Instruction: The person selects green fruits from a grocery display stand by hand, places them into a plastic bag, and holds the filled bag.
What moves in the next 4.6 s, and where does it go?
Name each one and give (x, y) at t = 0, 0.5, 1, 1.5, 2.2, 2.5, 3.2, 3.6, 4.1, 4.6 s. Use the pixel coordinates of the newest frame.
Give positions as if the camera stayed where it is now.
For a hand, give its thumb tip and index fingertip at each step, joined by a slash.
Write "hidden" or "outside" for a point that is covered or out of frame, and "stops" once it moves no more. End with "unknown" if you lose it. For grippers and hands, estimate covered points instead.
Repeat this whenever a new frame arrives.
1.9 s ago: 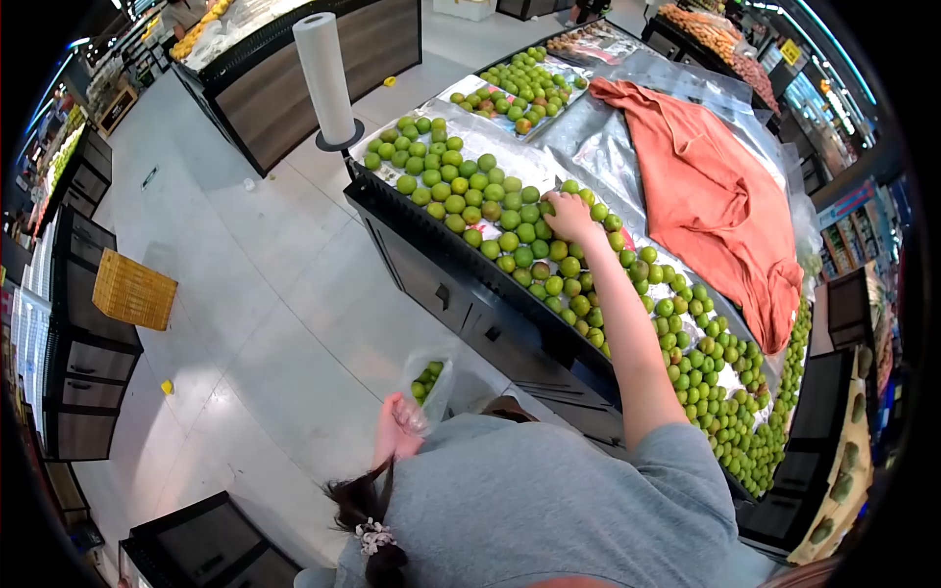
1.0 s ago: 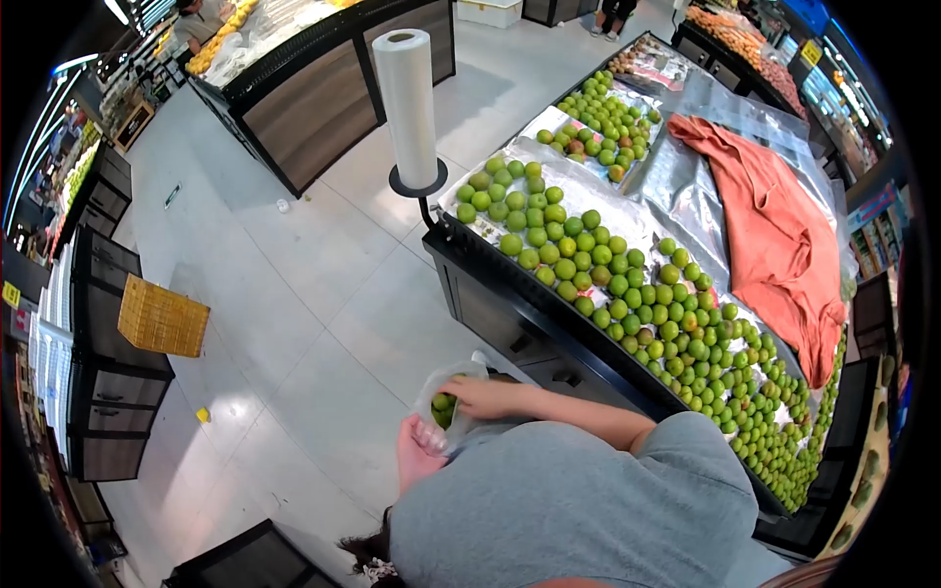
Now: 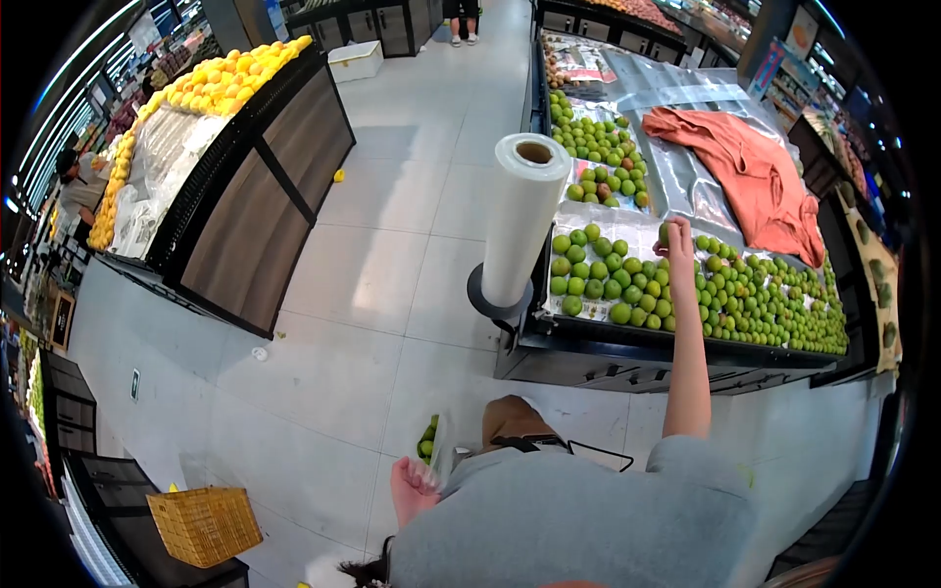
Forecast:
clear plastic bag of green fruits: (432, 442) (341, 382) (310, 243) (325, 184) (438, 112) (479, 112) (523, 82) stops
round green fruit: (666, 232) (301, 278) (308, 248) (339, 199) hidden hidden hidden hidden hidden hidden
round green fruit: hidden hidden hidden hidden (561, 98) (566, 109) (559, 73) (521, 87) hidden hidden
round green fruit: hidden hidden hidden hidden (559, 94) (559, 94) (559, 94) (559, 94) (561, 93) (536, 79)
left hand: (405, 456)/(406, 478) (312, 400)/(312, 419) (296, 260)/(287, 272) (319, 175)/(304, 180) (420, 106)/(407, 109) (459, 100)/(446, 100) (515, 74)/(502, 71) (521, 74)/(510, 70) stops
right hand: (673, 223)/(666, 222) (326, 283)/(303, 266) (305, 262)/(313, 258) (337, 211)/(349, 219) (562, 107)/(564, 97) (562, 115)/(565, 107) (552, 73)/(563, 76) (521, 89)/(527, 90) (554, 91)/(566, 90) (531, 72)/(531, 77)

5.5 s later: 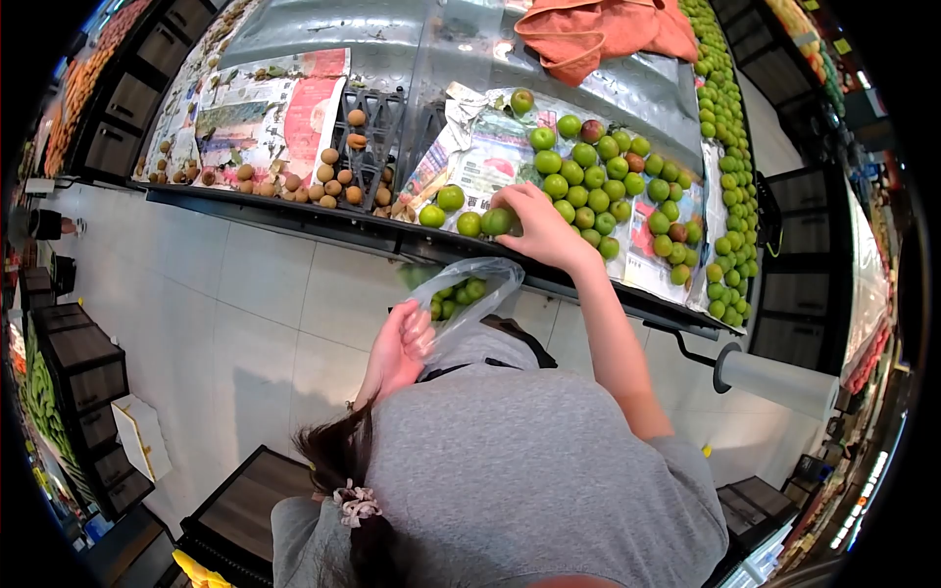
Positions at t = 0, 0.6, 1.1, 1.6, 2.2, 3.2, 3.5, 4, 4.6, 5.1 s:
clear plastic bag of green fruits: (462, 297) (461, 312) (453, 325) (455, 380) (436, 386) (442, 346) (455, 328) (471, 319) (455, 297) (458, 288)
round green fruit: (497, 220) (458, 314) hidden hidden hidden hidden hidden hidden hidden hidden
round green fruit: (543, 138) (543, 138) (543, 138) (543, 138) (543, 138) (496, 192) (561, 184) (498, 272) hidden hidden
round green fruit: (547, 162) (547, 162) (547, 162) (547, 162) (547, 162) (547, 162) (547, 162) (547, 162) (530, 161) (468, 270)
left hand: (412, 302)/(402, 329) (413, 310)/(403, 338) (417, 346)/(403, 369) (298, 457)/(321, 455) (319, 482)/(337, 454) (341, 408)/(349, 398) (350, 385)/(356, 376) (356, 362)/(369, 361) (345, 344)/(360, 347) (356, 322)/(374, 329)
right hand: (506, 238)/(499, 207) (462, 323)/(461, 306) (492, 305)/(492, 319) (541, 319)/(513, 330) (579, 197)/(577, 167) (497, 205)/(508, 182) (575, 217)/(581, 169) (532, 295)/(520, 249) (524, 177)/(529, 150) (476, 307)/(448, 257)

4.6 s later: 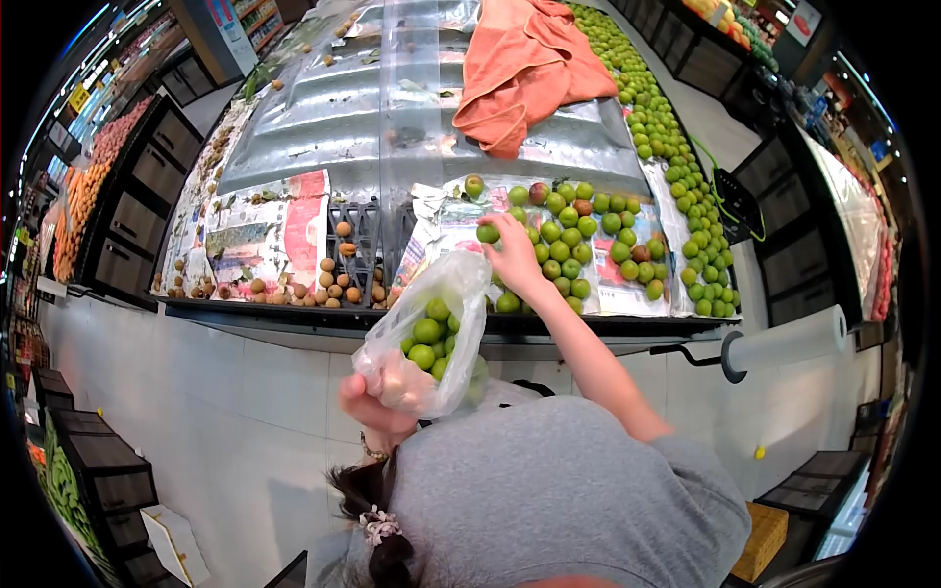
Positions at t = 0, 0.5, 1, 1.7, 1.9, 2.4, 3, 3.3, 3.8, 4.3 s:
clear plastic bag of green fruits: (431, 338) (434, 334) (450, 330) (467, 343) (468, 347) (485, 353) (561, 362) (599, 380) (670, 389) (678, 390)
round green fruit: (488, 234) (441, 320) hidden hidden hidden hidden hidden hidden hidden hidden
round green fruit: (619, 251) (619, 251) (623, 245) (628, 236) (626, 237) (631, 268) hidden hidden hidden hidden
round green fruit: (629, 269) (629, 269) (629, 269) (629, 269) (629, 269) (629, 269) (629, 269) (629, 269) (628, 274) (687, 361)
left hand: (353, 378)/(368, 391) (360, 365)/(379, 379) (376, 373)/(387, 385) (399, 388)/(405, 399) (396, 393)/(402, 403) (416, 396)/(420, 409) (485, 397)/(481, 407) (525, 410)/(529, 422) (634, 419)/(615, 430) (650, 393)/(629, 412)
right hand: (486, 248)/(483, 224) (448, 342)/(421, 312) (606, 232)/(612, 215) (626, 244)/(625, 228) (625, 252)/(621, 231) (608, 278)/(600, 253) (622, 306)/(615, 287) (656, 279)/(666, 261) (653, 289)/(668, 270) (745, 374)/(739, 350)

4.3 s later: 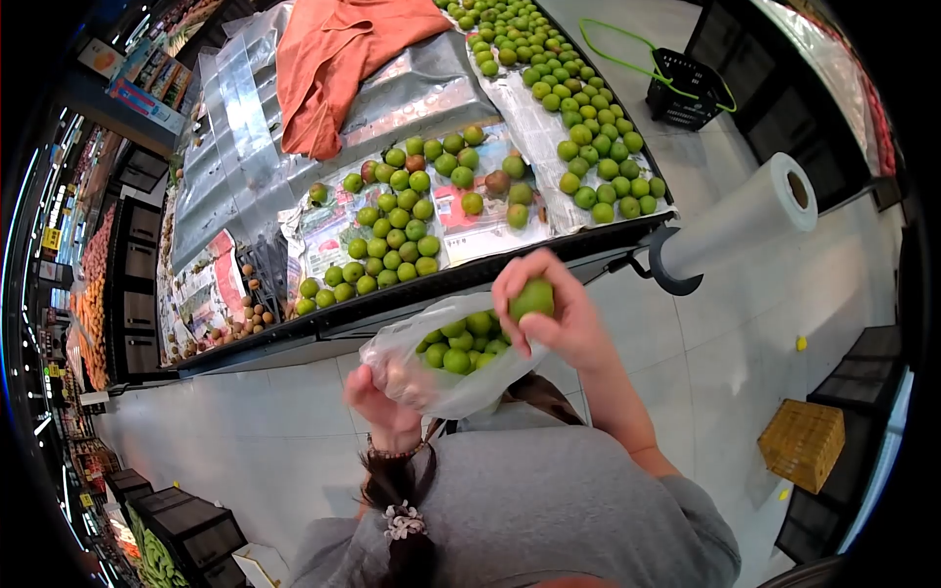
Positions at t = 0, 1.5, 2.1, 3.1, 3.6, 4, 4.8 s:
clear plastic bag of green fruits: (453, 353) (344, 347) (363, 355) (359, 359) (347, 363) (341, 347) (349, 346)
round green fruit: (531, 300) (444, 322) hidden hidden hidden hidden hidden
round green fruit: hidden (313, 231) (313, 231) (313, 231) (285, 226) (264, 247) hidden
left hand: (354, 371)/(375, 388) (279, 394)/(305, 405) (289, 409)/(314, 415) (291, 405)/(312, 415) (286, 406)/(310, 419) (282, 382)/(305, 398) (285, 380)/(308, 398)
right hand: (522, 325)/(510, 291) (377, 312)/(396, 331) (408, 223)/(400, 201) (366, 221)/(346, 205) (331, 224)/(327, 213) (339, 227)/(346, 234) (399, 206)/(383, 191)

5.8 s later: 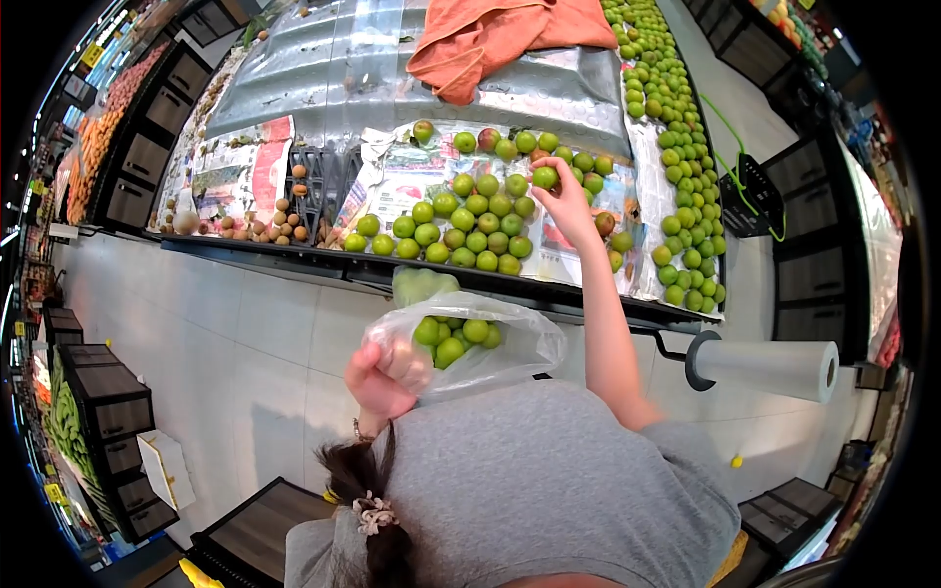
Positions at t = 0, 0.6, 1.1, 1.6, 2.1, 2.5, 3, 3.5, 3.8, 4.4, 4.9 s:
clear plastic bag of green fruits: (459, 337) (470, 335) (458, 334) (469, 337) (466, 337) (457, 339) (442, 343) (437, 348) (436, 352) (444, 355) (448, 352)
round green fruit: (545, 178) (549, 223) (488, 321) hidden hidden hidden hidden hidden hidden hidden hidden
round green fruit: hidden hidden hidden hidden hidden hidden (424, 235) (420, 231) (427, 206) (477, 325) hidden
left hand: (369, 347)/(374, 368) (379, 342)/(383, 364) (364, 342)/(377, 365) (364, 355)/(378, 373) (366, 359)/(379, 377) (357, 363)/(385, 369) (350, 369)/(364, 385) (342, 372)/(358, 390) (338, 371)/(356, 390) (353, 366)/(364, 385) (347, 376)/(365, 392)
right hand: (532, 191)/(536, 168) (525, 234)/(529, 228) (502, 335)/(467, 306) (533, 218)/(532, 193) (507, 233)/(498, 216) (471, 233)/(455, 221) (438, 223)/(425, 215) (428, 245)/(414, 224) (424, 226)/(431, 188) (489, 360)/(457, 302) (523, 255)/(513, 244)

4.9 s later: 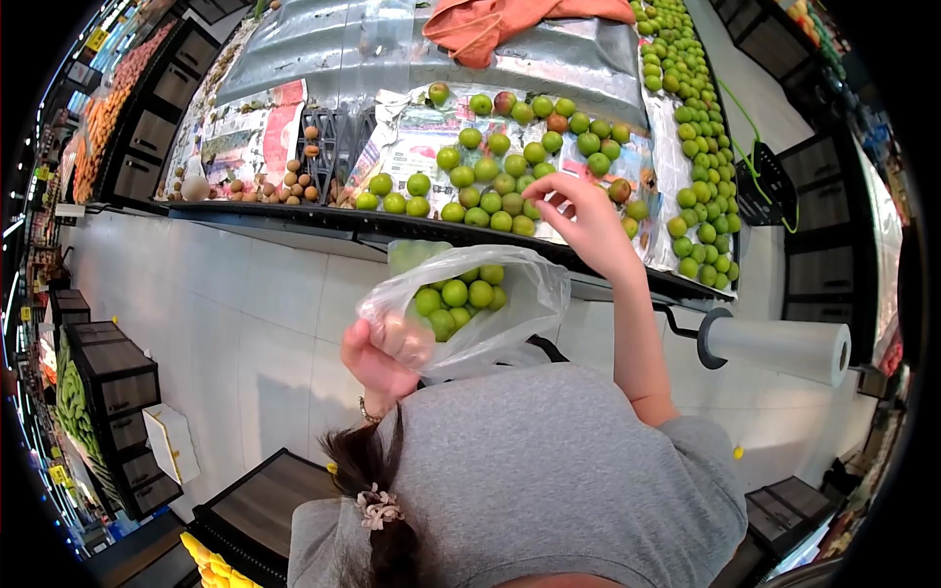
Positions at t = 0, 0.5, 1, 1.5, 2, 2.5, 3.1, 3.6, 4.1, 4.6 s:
clear plastic bag of green fruits: (462, 301) (465, 309) (467, 311) (468, 306) (470, 299) (451, 291) (437, 290) (442, 267) (435, 203) (401, 84)
round green fruit: (453, 213) (453, 213) (453, 213) (444, 201) (498, 209) hidden hidden hidden hidden hidden
round green fruit: (418, 185) (418, 185) (418, 185) (418, 185) (418, 185) (418, 185) (421, 168) (510, 125) hidden hidden
round green fruit: (418, 207) (418, 207) (418, 207) (418, 207) (418, 207) (418, 207) (412, 189) (538, 105) hidden hidden
left hand: (354, 324)/(373, 344) (363, 324)/(379, 347) (364, 326)/(380, 350) (371, 321)/(381, 344) (372, 304)/(380, 329) (357, 304)/(366, 330) (347, 311)/(360, 336) (328, 273)/(343, 299) (283, 172)/(318, 213) (210, 46)/(244, 83)
right hand: (541, 209)/(531, 197) (502, 232)/(496, 207) (462, 213)/(442, 206) (452, 211)/(440, 191) (506, 225)/(482, 194) (454, 207)/(425, 177) (418, 202)/(404, 176) (565, 99)/(511, 111) (454, 204)/(454, 190) (560, 179)/(556, 160)

